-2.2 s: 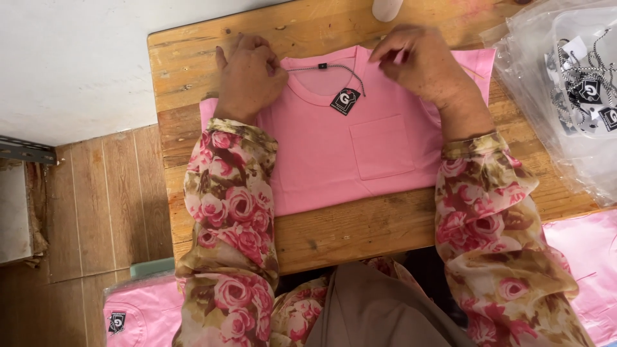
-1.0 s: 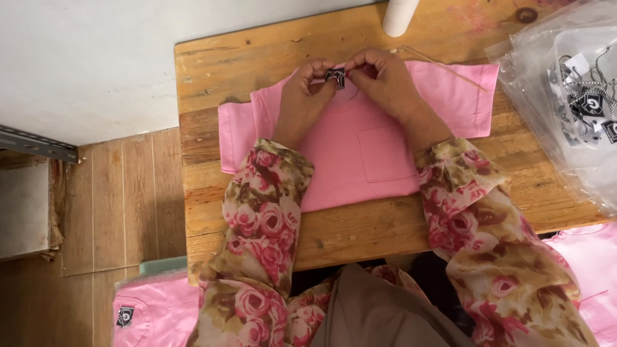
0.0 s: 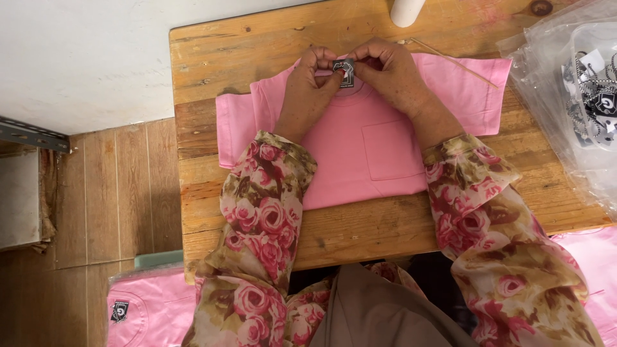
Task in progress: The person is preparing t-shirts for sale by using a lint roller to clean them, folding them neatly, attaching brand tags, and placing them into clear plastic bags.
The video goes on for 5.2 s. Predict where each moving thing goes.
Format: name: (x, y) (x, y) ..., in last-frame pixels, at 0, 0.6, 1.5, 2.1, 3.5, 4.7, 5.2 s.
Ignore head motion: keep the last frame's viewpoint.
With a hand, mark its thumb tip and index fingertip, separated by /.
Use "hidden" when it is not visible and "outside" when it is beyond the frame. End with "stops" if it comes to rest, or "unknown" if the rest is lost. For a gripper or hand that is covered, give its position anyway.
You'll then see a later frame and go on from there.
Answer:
left hand: (340, 75)/(336, 56) (339, 76)/(338, 59) (335, 64)/(332, 55) (321, 60)/(318, 56) (247, 81)/(355, 55) (307, 64)/(300, 67) (298, 66)/(297, 64)
right hand: (354, 69)/(349, 63) (353, 67)/(350, 60) (358, 71)/(351, 56) (494, 6)/(379, 0) (357, 63)/(361, 71) (353, 61)/(349, 59) (354, 60)/(347, 60)

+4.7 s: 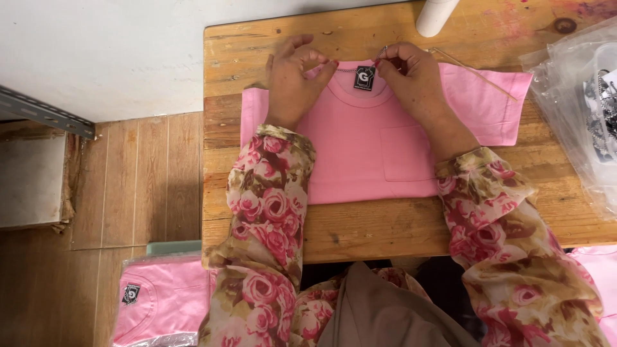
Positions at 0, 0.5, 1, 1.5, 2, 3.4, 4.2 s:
left hand: (335, 66)/(327, 69) (325, 67)/(324, 66) (346, 48)/(350, 46) (341, 44)/(342, 40) (357, 60)/(355, 37) (358, 65)/(358, 44) (361, 68)/(359, 55)
right hand: (380, 66)/(378, 64) (382, 65)/(375, 64) (381, 65)/(376, 62) (373, 77)/(366, 76) (376, 72)/(373, 69) (373, 69)/(368, 65) (378, 65)/(374, 59)

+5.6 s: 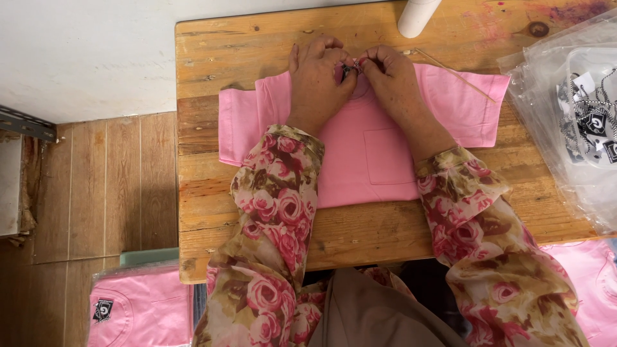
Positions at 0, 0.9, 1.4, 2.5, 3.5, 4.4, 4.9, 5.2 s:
black brand tag with string: (348, 72) (349, 77) (350, 78) (348, 80) (352, 83) stops
left hand: (352, 72)/(349, 65) (342, 57)/(341, 54) (323, 57)/(326, 51) (339, 69)/(336, 61) (347, 70)/(349, 65) (347, 79)/(348, 52) (345, 75)/(342, 64) (342, 76)/(341, 71)
right hand: (365, 64)/(361, 65) (363, 68)/(357, 61) (369, 69)/(359, 68) (366, 77)/(357, 73) (366, 78)/(362, 44) (361, 70)/(371, 59) (359, 71)/(355, 64) (358, 71)/(358, 70)

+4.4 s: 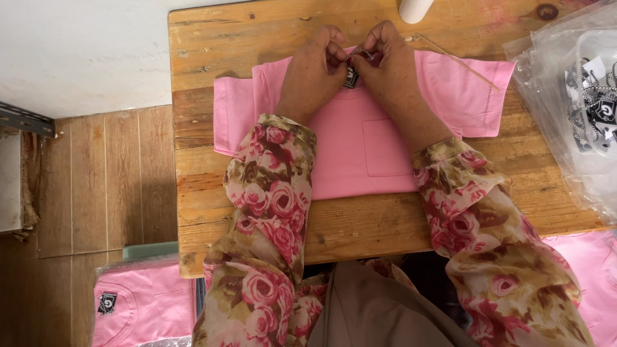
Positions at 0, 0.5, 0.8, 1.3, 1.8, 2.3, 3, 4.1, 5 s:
pink pocket t-shirt: (359, 126) (359, 126) (359, 126) (359, 126) (359, 126) (359, 126) (359, 126) (333, 139) (325, 139)
black brand tag with string: (351, 76) (351, 76) (351, 76) (354, 77) (351, 72) (353, 71) (299, 87) stops
thin wooden stick: (457, 61) (457, 61) (457, 61) (457, 61) (457, 61) (457, 61) (480, 60) (488, 53) (488, 53)
left hand: (343, 70)/(344, 41) (341, 66)/(339, 54) (338, 67)/(338, 62) (343, 67)/(342, 65) (340, 69)/(337, 64) (339, 69)/(334, 67) (406, 66)/(408, 48) (378, 95)/(371, 61) (376, 82)/(362, 77)
right hand: (358, 60)/(368, 49) (356, 62)/(351, 54) (355, 61)/(355, 60) (358, 62)/(353, 62) (363, 63)/(360, 62) (374, 54)/(377, 54) (497, 70)/(497, 73) (427, 130)/(437, 123) (428, 136)/(433, 135)

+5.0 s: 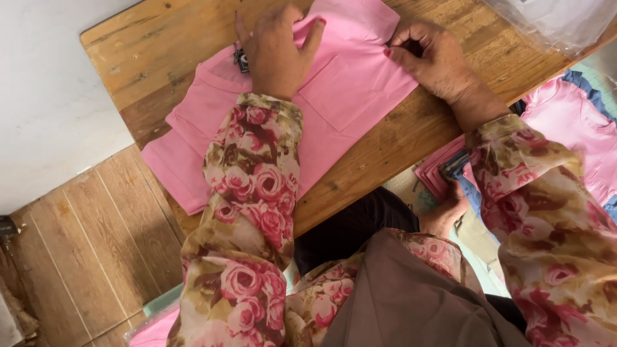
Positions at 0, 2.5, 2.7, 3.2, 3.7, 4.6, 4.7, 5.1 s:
pink pocket t-shirt: (294, 101) outside (344, 31) (328, 48) (329, 31) (317, 25) (320, 28) (315, 36)
left hand: (319, 19)/(303, 21) (174, 121)/(154, 108) (249, 196)/(251, 168) (269, 161)/(257, 143) (231, 109)/(233, 99) (334, 88)/(317, 49) (351, 75)/(328, 36) (352, 74)/(316, 41)
right hand: (390, 55)/(395, 50) outside (509, 71)/(495, 58) (478, 82)/(471, 72) (472, 9)/(465, 10) outside (396, 4)/outside (342, 54)/(332, 13)

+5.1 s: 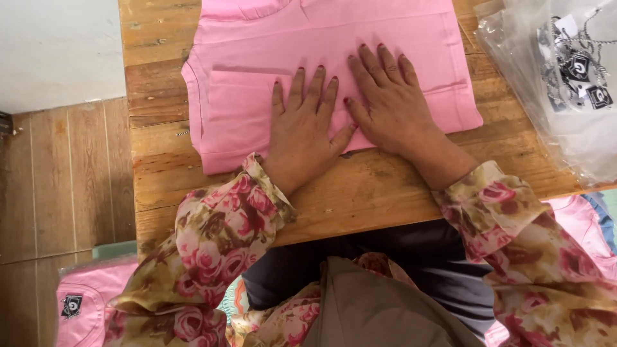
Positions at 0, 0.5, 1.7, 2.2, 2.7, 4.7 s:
pink pocket t-shirt: (330, 72) (328, 77) (338, 76) (329, 93) (329, 98) (342, 85)
left hand: (352, 122)/(331, 76) (349, 122)/(325, 68) (214, 84)/(217, 76) (216, 154)/(223, 149) (219, 184)/(227, 161) (210, 14)/(212, 2)
right hand: (349, 99)/(355, 55) (348, 101)/(353, 57) (289, 95)/(287, 77) (307, 143)/(299, 141) (307, 163)/(295, 156) unknown

